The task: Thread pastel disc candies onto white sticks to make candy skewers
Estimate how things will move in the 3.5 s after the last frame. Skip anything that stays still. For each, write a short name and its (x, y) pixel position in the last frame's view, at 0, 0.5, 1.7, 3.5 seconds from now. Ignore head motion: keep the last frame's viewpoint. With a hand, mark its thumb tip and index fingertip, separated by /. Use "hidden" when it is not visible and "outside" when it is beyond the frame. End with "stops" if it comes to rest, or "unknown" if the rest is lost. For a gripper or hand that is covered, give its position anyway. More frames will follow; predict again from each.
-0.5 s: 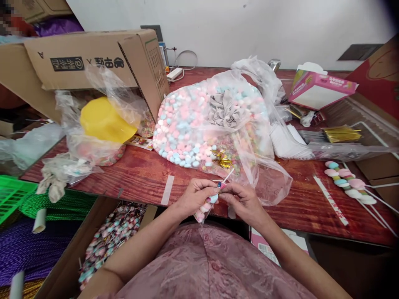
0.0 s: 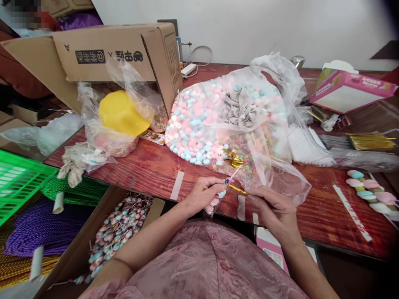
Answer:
gold twist tie: (238, 189) (215, 183) (226, 191) hidden
left hand: (232, 187)/(229, 188) (224, 188)/(219, 195) (230, 201)/(225, 205) (239, 185)/(236, 156)
right hand: (248, 197)/(242, 197) (226, 190)/(215, 184) (229, 199)/(234, 205) unknown

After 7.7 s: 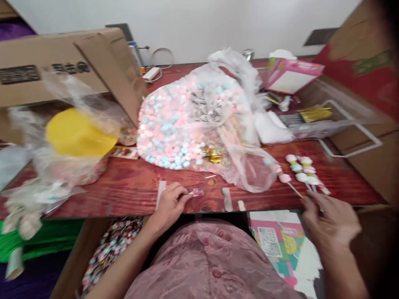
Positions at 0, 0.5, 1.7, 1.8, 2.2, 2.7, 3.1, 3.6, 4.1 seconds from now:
pastel candy skewer with pink and blue ends: (279, 172) (279, 176) (225, 205) (223, 207) (220, 203) (216, 206) (216, 203) (219, 202) (216, 202)
clear printed candy wrapper: (195, 193) (202, 191) (209, 199) (211, 203) (206, 198) (205, 202) (203, 204) (204, 200) (205, 205)
left hand: (192, 194)/(190, 199) (198, 193)/(197, 196) (204, 199)/(205, 203) (205, 201)/(206, 203) (210, 209)/(207, 193) (213, 213)/(201, 203) (210, 218)/(203, 205) (211, 209)/(206, 201) (215, 217)/(206, 205)
right hand: (304, 198)/(303, 195) (296, 187)/(297, 187) (265, 206)/(256, 207) (261, 206)/(253, 209) (249, 211)/(244, 211) (244, 207)/(241, 213) (247, 198)/(236, 197) (250, 203)/(242, 206) unknown

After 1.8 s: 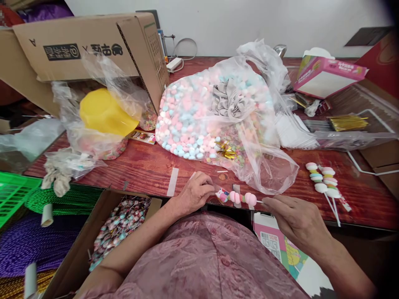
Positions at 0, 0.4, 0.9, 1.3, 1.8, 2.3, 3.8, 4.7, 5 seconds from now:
pastel candy skewer with pink and blue ends: (235, 197) (233, 192) (227, 195) (227, 193) (231, 192) (226, 193) (214, 173) (209, 173) (210, 174)
clear printed candy wrapper: (219, 194) (216, 189) (213, 193) (211, 195) (213, 191) (213, 195) (201, 164) (184, 154) (191, 161)
left hand: (214, 192)/(214, 194) (219, 199)/(216, 184) (220, 205)/(209, 193) (216, 209)/(210, 195) (218, 200)/(214, 192) (222, 208)/(214, 196) (200, 142)/(204, 148) (183, 139)/(190, 154) (185, 139)/(192, 153)
right hand: (271, 205)/(262, 207) (258, 207)/(252, 206) (253, 202)/(249, 208) (258, 194)/(247, 192) (261, 199)/(252, 201) unknown

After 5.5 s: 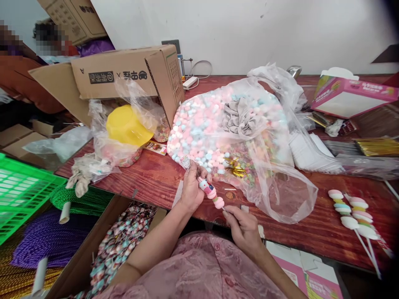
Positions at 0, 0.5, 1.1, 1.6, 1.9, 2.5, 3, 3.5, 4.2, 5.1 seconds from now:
pastel candy skewer with pink and blue ends: (211, 193) (212, 188) (208, 190) (211, 190) (214, 184) (208, 190) (207, 192) (206, 190) (206, 186) (202, 186)
clear printed candy wrapper: (197, 175) (198, 174) (200, 177) (201, 177) (199, 171) (197, 177) (192, 175) (193, 176) (188, 173) (190, 174)
left hand: (194, 159)/(200, 171) (198, 158)/(203, 173) (192, 158)/(203, 173) (201, 165)/(209, 177) (190, 158)/(207, 161) (197, 157)/(199, 173) (190, 161)/(197, 178) (193, 165)/(202, 182) (196, 165)/(200, 177) (209, 175)/(207, 183)
right hand: (227, 212)/(223, 214) (232, 208)/(223, 202) (223, 210)/(216, 209) (223, 207)/(217, 206) (227, 202)/(222, 204) (227, 207)/(217, 203) (222, 202)/(225, 209) (224, 201)/(218, 206) (225, 200)/(215, 198) (221, 204)/(217, 209)

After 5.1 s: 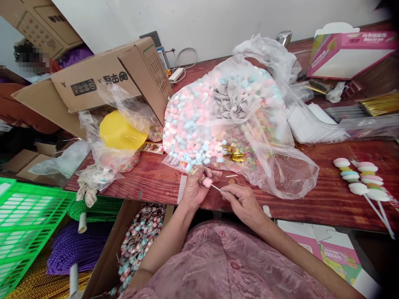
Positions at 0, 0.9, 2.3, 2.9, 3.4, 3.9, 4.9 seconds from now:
clear printed candy wrapper: (186, 168) (191, 172) (189, 169) (188, 171) (193, 168) (193, 172) (196, 173)
left hand: (205, 166)/(205, 174) (185, 158)/(191, 167) (197, 162)/(198, 175) (193, 160)/(200, 171) (205, 163)/(210, 175) (188, 161)/(194, 166) (195, 160)/(199, 173)
right hand: (223, 192)/(219, 198) (227, 187)/(226, 196) (215, 192)/(218, 202) (228, 183)/(225, 188) (219, 186)/(213, 189) (224, 187)/(221, 194) (216, 187)/(214, 194)

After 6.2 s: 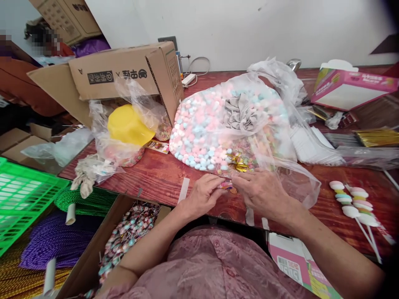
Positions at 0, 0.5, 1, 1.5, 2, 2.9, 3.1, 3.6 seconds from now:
pastel candy skewer with pink and blue ends: (221, 184) (207, 183) (215, 189) (218, 197) (219, 206) (200, 214) (202, 213) (216, 197)
clear printed candy wrapper: (221, 184) (207, 183) (215, 189) (218, 197) (219, 206) (200, 214) (202, 213) (216, 197)
left hand: (227, 189)/(231, 182) (208, 170)/(214, 175) (213, 177)/(219, 187) (214, 183)/(218, 194) (217, 186)/(217, 196) (221, 205)/(216, 209) (225, 208)/(220, 210) (223, 196)/(216, 204)
right hand: (243, 183)/(237, 187) (227, 170)/(218, 154) (218, 176)/(212, 176) (214, 180)/(211, 179) (215, 179)/(219, 190) (224, 194)/(219, 197) (228, 192)/(229, 200) (229, 189)/(226, 191)

